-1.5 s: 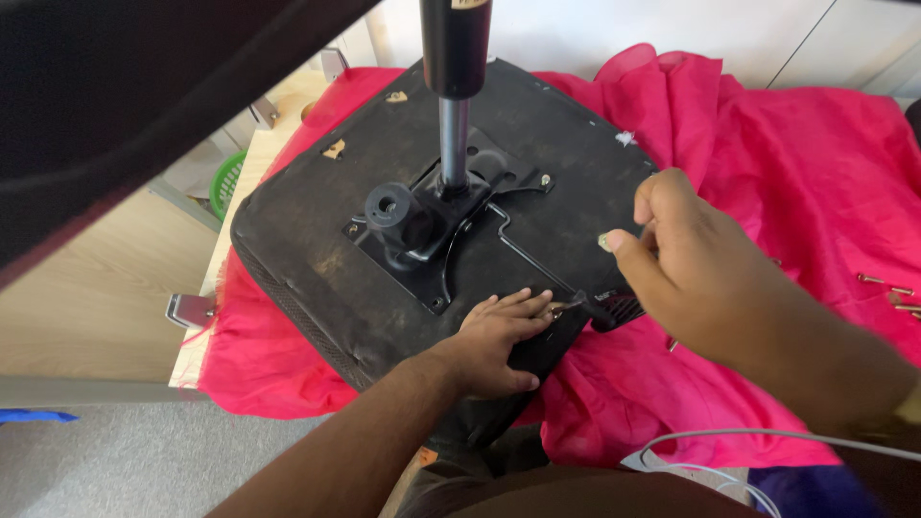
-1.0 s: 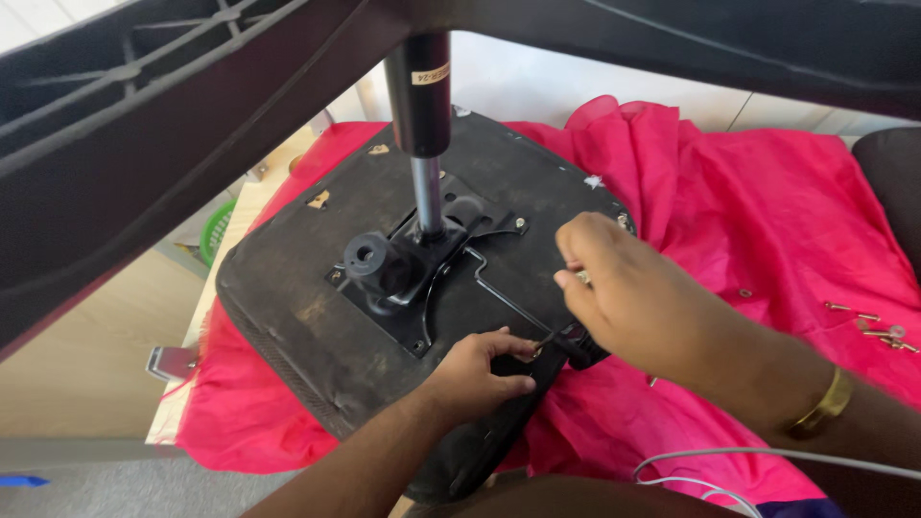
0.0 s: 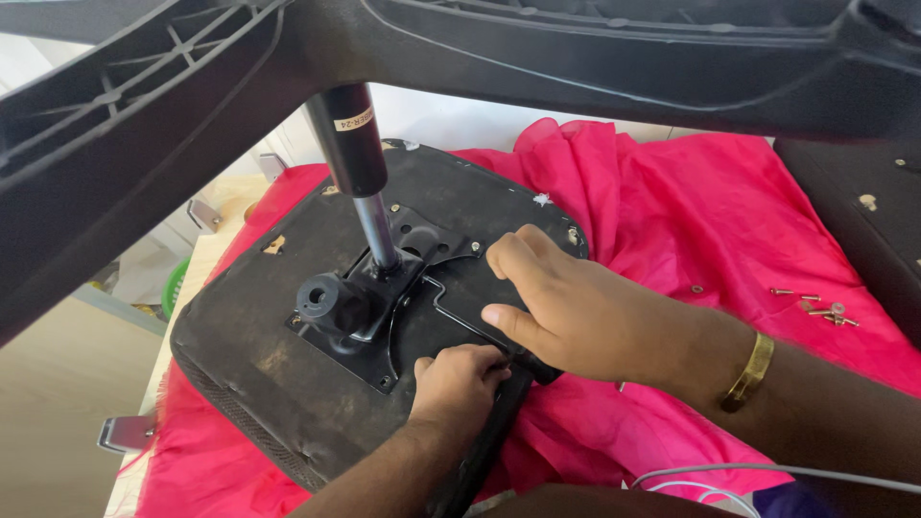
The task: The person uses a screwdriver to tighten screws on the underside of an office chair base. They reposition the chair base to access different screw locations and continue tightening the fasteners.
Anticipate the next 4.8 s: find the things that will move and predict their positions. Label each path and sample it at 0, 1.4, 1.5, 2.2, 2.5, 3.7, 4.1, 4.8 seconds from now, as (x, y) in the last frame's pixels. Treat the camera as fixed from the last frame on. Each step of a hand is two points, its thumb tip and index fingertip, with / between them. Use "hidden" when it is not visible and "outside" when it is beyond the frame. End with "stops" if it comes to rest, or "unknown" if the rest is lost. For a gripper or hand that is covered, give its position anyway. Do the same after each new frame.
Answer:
black-handled screwdriver: hidden (517, 305) (516, 295) (514, 292) (516, 300) (496, 285) (498, 297) (489, 302)
right hand: (498, 315)/(502, 273) (488, 331)/(510, 284) (491, 321)/(501, 268) (504, 318)/(490, 268) (506, 320)/(494, 276) (485, 294)/(471, 259) (490, 295)/(474, 263) (477, 314)/(492, 284)

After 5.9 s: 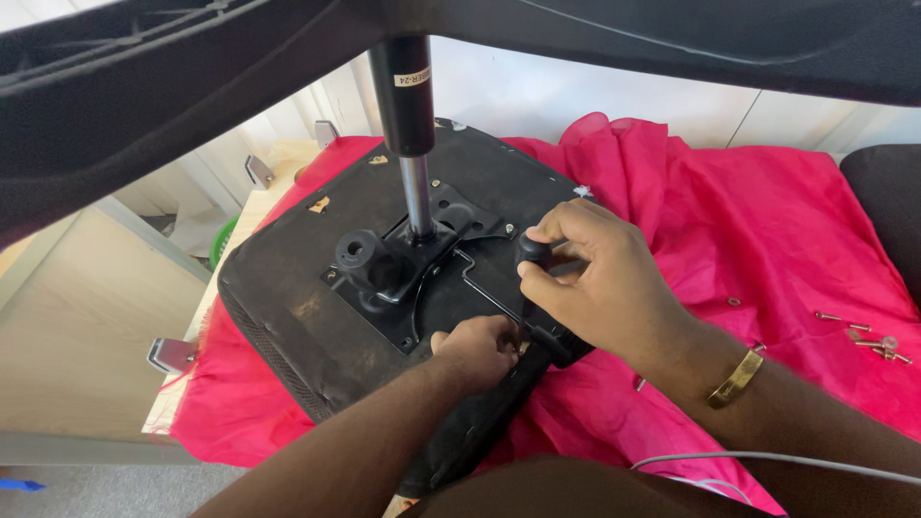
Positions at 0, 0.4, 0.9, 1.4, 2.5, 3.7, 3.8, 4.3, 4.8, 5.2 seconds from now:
black-handled screwdriver: (531, 265) (530, 269) (539, 272) (542, 272) (532, 284) (542, 275) (540, 271) (545, 278) (530, 289) (553, 283)
right hand: (524, 270)/(533, 242) (519, 273)/(529, 254) (530, 267)/(541, 239) (537, 264)/(551, 244) (517, 292)/(537, 269) (529, 289)/(540, 262) (529, 279)/(541, 260) (535, 285)/(539, 255) (522, 299)/(523, 269) (552, 282)/(560, 262)

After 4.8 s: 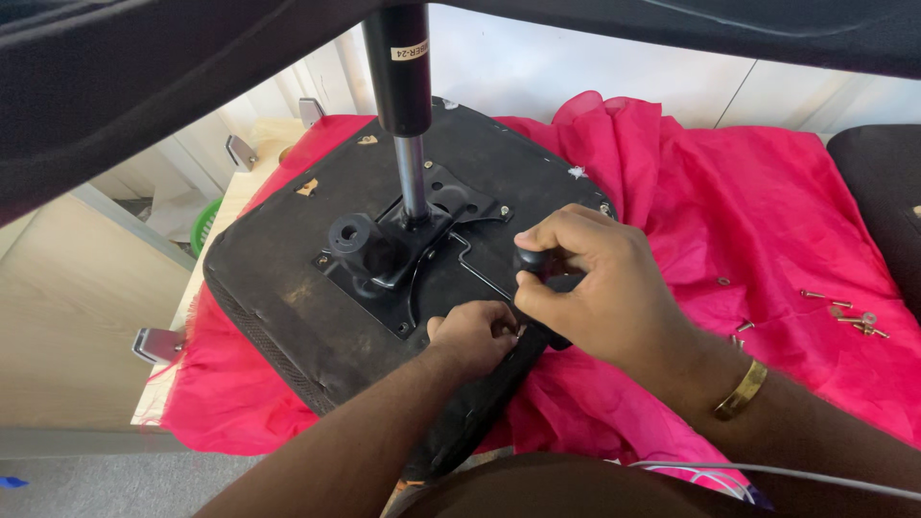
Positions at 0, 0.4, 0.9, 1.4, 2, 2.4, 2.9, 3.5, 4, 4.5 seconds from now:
black-handled screwdriver: (530, 269) (552, 263) (547, 273) (552, 269) (543, 253) (539, 263) (548, 264) (535, 277) (543, 270) (547, 270)
right hand: (521, 279)/(522, 248) (552, 261)/(559, 241) (542, 285)/(543, 254) (554, 272)/(565, 242) (543, 258)/(548, 234) (540, 266)/(537, 241) (548, 269)/(543, 241) (536, 288)/(525, 260) (535, 272)/(529, 246) (548, 279)/(556, 246)

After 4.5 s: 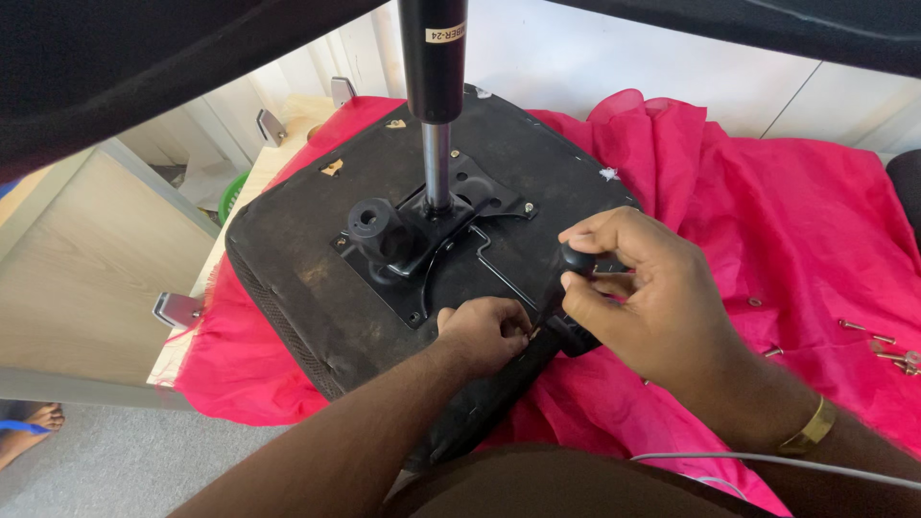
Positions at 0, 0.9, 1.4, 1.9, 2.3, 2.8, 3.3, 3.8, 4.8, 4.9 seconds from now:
right hand: (566, 283)/(577, 250) (561, 265)/(575, 241) (569, 269)/(578, 246) (564, 268)/(570, 239) (578, 255)/(568, 230) (566, 256)/(560, 227) (568, 272)/(571, 236) (571, 277)/(593, 255) (559, 287)/(574, 261) (559, 280)/(569, 255)

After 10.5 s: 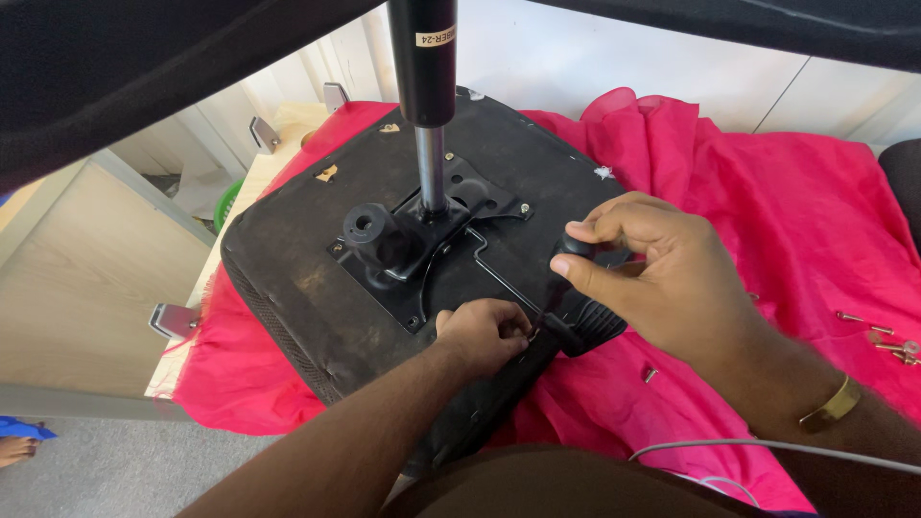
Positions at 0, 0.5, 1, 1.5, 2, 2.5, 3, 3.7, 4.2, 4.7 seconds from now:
right hand: (566, 269)/(572, 247) (558, 277)/(568, 254) (574, 285)/(570, 253) (562, 280)/(565, 257) (567, 281)/(573, 229) (564, 278)/(570, 245) (551, 272)/(593, 250) (568, 266)/(578, 236) (549, 270)/(568, 247) (540, 268)/(565, 242)

